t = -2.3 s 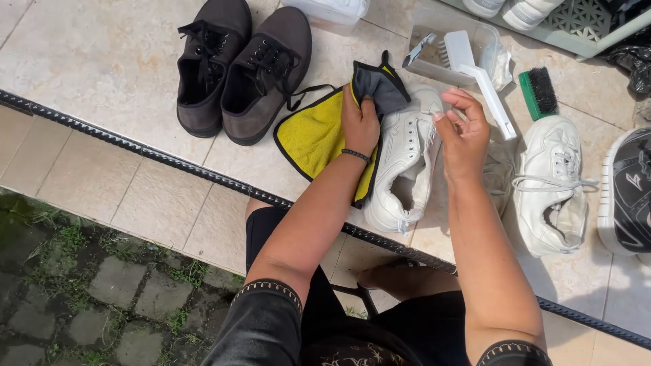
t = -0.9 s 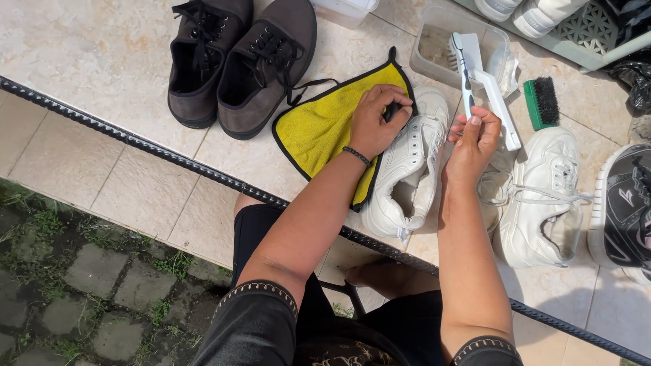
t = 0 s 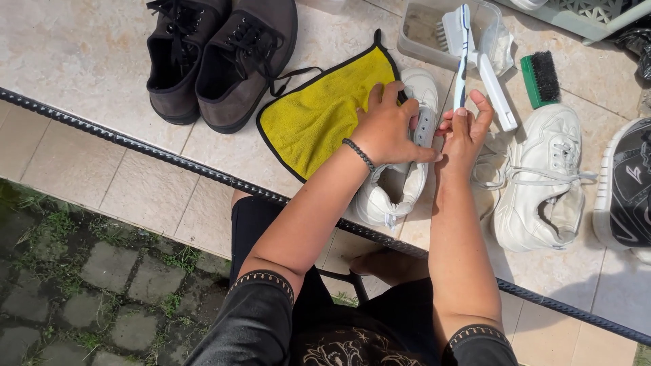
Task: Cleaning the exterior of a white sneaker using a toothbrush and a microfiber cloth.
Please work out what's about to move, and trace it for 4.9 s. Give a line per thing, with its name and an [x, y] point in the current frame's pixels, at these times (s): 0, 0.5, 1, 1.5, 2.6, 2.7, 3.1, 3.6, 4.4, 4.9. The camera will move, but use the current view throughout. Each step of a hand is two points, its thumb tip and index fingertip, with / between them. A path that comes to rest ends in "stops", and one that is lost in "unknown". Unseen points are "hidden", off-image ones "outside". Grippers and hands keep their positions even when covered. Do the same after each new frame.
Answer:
white sneaker: [404, 168] [396, 158] [389, 140] [412, 150] [399, 141] [398, 141] [400, 142] stops
blue and white toothbrush: [462, 67] [490, 83] [463, 88] [480, 81] [484, 122] [484, 116] [484, 107] [478, 96] stops
left hand: [437, 158]/[410, 130] [410, 133]/[406, 130] [382, 120]/[393, 102] [432, 133]/[421, 73] [400, 119]/[403, 60] [400, 119]/[402, 60] [401, 121]/[406, 63] stops
right hand: [463, 108]/[473, 96] [495, 124]/[494, 112] [466, 128]/[468, 117] [483, 124]/[483, 112] [510, 123]/[516, 129] [511, 121]/[516, 126] [509, 114]/[514, 119] [503, 105]/[505, 110] stops

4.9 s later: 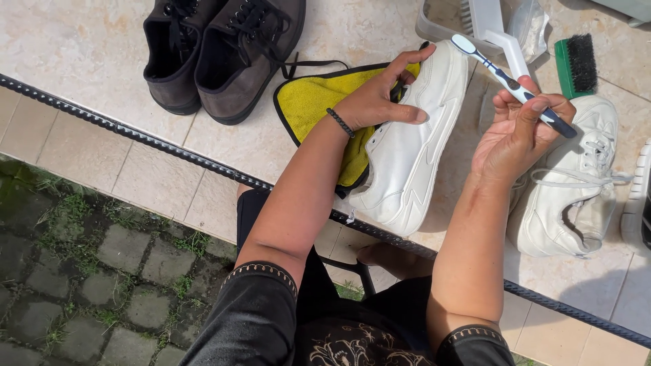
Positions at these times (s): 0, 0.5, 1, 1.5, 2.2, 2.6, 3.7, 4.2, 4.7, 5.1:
blue and white toothbrush: [514, 86] [514, 85] [518, 101] [519, 109] [524, 108] [520, 113] [510, 140] [521, 126] [509, 146] [517, 134]
left hand: [423, 118]/[432, 51] [424, 116]/[433, 48] [424, 117]/[434, 50] [423, 116]/[434, 48] [424, 115]/[435, 48] [425, 115]/[435, 49] [422, 101]/[432, 50] stops
right hand: [541, 98]/[539, 100] [542, 96]/[543, 99] [550, 110]/[549, 116] [556, 115]/[546, 124] [552, 113]/[556, 120] [555, 116]/[553, 124] [528, 132]/[545, 131] [542, 123]/[560, 130] [527, 138]/[544, 135] [538, 127]/[557, 133]

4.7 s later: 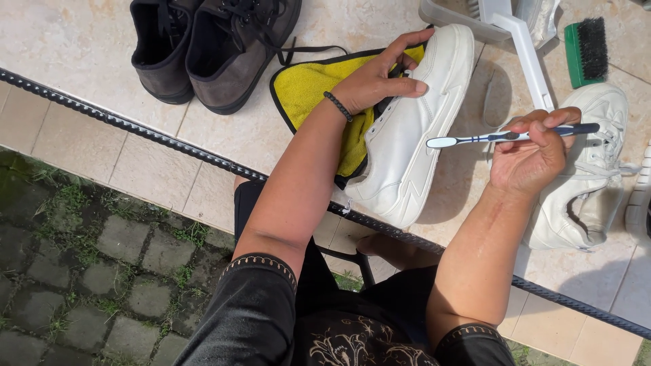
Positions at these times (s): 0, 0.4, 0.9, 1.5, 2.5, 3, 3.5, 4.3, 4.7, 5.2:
blue and white toothbrush: [513, 136] [521, 123] [517, 126] [514, 127] [523, 107] [530, 82] [529, 107] [525, 111] [511, 129] [513, 122]
right hand: [532, 128]/[550, 125] [544, 116]/[563, 122] [540, 119]/[558, 122] [539, 118]/[554, 120] [551, 108]/[556, 115] [566, 100]/[556, 97] [572, 108]/[565, 113] [571, 109]/[562, 111] [550, 118]/[541, 122] [552, 115]/[550, 118]

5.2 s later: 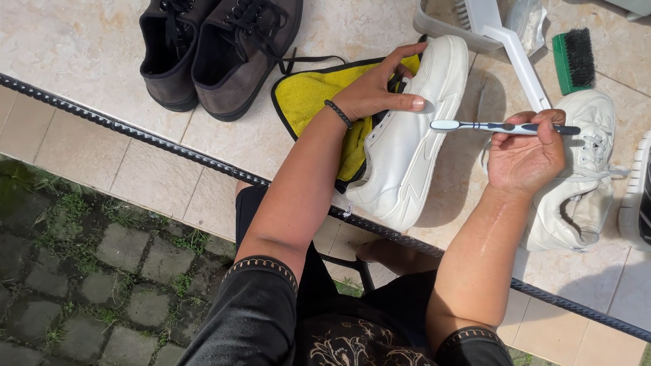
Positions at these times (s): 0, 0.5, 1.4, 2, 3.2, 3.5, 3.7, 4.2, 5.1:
white sneaker: [412, 136] [409, 135] [409, 121] stops
blue and white toothbrush: [506, 128] [490, 143] [497, 122] [484, 151] [489, 128] [475, 154] [483, 137] [475, 156] [510, 106]
left hand: [420, 105]/[426, 47] [419, 101]/[426, 47] [418, 86]/[415, 33] [418, 87]/[417, 34] [414, 85]/[406, 59] [411, 87]/[409, 45] [413, 88]/[408, 50] [416, 89]/[410, 43] [415, 88]/[418, 36]
right hand: [542, 121]/[541, 124] [512, 129]/[517, 122] [521, 120]/[533, 121] [510, 140]/[509, 135] [518, 125]/[526, 121] [499, 144]/[499, 138] [508, 130]/[512, 127] [500, 141]/[497, 140] [545, 117]/[540, 119]

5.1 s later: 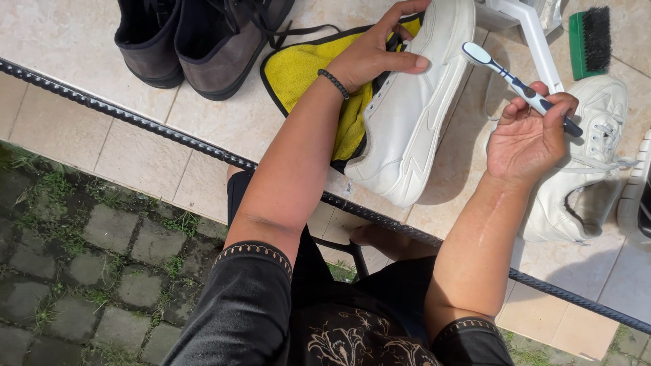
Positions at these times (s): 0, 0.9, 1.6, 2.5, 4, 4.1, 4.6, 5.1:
blue and white toothbrush: [523, 89] [523, 106] [517, 79] [522, 98] [507, 114] [517, 91] [503, 113] [510, 115]
right hand: [560, 101]/[554, 104] [573, 98]/[558, 104] [562, 83]/[551, 85] [578, 99]/[558, 98] [554, 104]/[541, 111] [561, 105]/[551, 105] [548, 112]/[537, 112] [556, 114]/[545, 116]

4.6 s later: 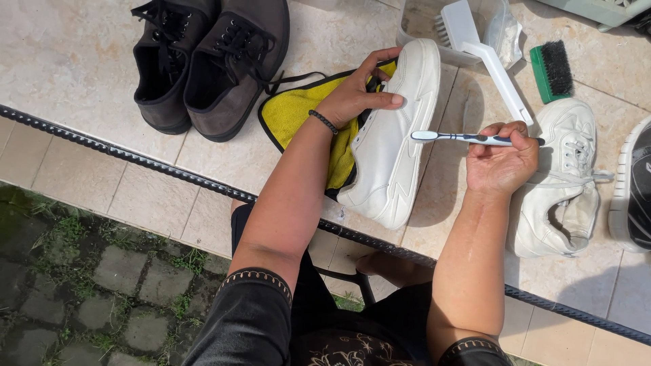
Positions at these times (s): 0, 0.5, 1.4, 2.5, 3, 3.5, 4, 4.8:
blue and white toothbrush: [476, 138] [483, 140] [471, 162] [464, 162] [467, 145] [449, 170] [477, 142] [453, 45]
right hand: [515, 135]/[506, 136] [522, 137]/[513, 139] [504, 144]/[493, 148] [495, 145]/[485, 150] [501, 137]/[496, 139] [478, 150]/[468, 155] [512, 139]/[503, 138] [466, 47]/[464, 42]

